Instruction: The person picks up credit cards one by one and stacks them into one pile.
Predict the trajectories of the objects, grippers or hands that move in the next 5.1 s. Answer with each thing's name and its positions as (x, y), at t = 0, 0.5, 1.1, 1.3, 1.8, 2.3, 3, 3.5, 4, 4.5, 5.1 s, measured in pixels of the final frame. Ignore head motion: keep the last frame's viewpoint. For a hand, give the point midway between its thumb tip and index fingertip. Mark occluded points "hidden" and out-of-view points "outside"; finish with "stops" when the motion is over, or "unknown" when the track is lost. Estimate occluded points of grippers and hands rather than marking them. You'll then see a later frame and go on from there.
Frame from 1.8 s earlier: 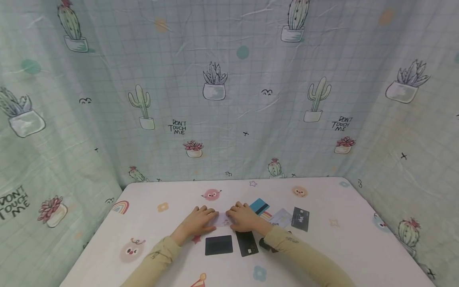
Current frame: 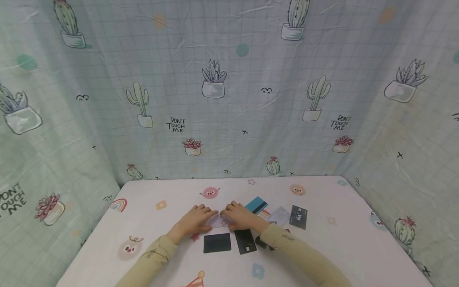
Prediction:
lavender credit card: (219, 220) (219, 221) (220, 222) (220, 222) (220, 224) (218, 228) (218, 234) (217, 240) (217, 243) stops
left hand: (213, 221) (214, 223) (214, 224) (214, 224) (213, 225) (212, 229) (210, 237) (210, 242) (210, 246) unknown
right hand: (223, 223) (224, 223) (224, 223) (224, 224) (224, 225) (224, 229) (224, 234) (223, 238) (223, 241) stops

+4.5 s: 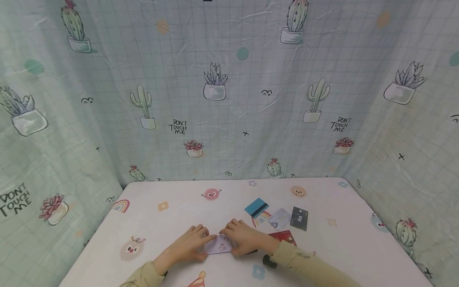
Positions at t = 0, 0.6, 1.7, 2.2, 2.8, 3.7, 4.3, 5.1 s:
black credit card with chip: (250, 253) (250, 253) (250, 253) (250, 253) (250, 253) (250, 253) (249, 234) (250, 234)
right hand: (224, 244) (224, 243) (224, 243) (224, 243) (231, 241) (243, 238) (244, 241) (242, 243)

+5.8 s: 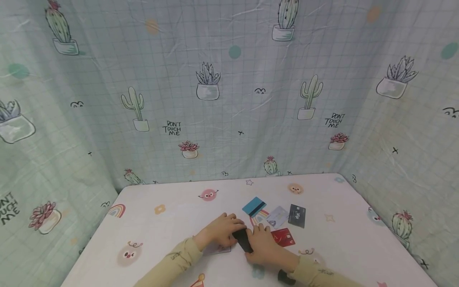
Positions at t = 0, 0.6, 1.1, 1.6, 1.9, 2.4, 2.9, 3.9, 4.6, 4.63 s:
left hand: (240, 235) (238, 236) (238, 237) (237, 238) (238, 239) (237, 239) (236, 237) (235, 240) (231, 240) (231, 240)

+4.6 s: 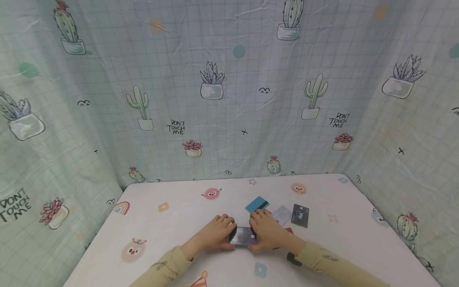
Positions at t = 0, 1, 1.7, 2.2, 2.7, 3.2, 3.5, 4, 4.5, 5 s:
black credit card with chip: (243, 236) (235, 235) (229, 236) (225, 237) (222, 240) (218, 241) stops
left hand: (234, 238) (227, 239) (220, 239) (215, 240) (211, 243) (208, 244) stops
right hand: (249, 237) (243, 238) (238, 238) (234, 239) (231, 240) (228, 242) stops

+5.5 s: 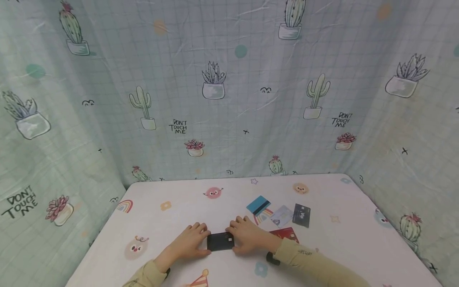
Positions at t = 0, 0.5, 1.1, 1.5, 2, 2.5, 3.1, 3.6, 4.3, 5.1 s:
left hand: (209, 244) (209, 245) (209, 244) (209, 243) (211, 239) (218, 231) (228, 221) (239, 211) (250, 205) (255, 208)
right hand: (228, 242) (228, 242) (230, 241) (233, 238) (239, 236) (248, 228) (259, 216) (266, 207) (266, 200) (262, 202)

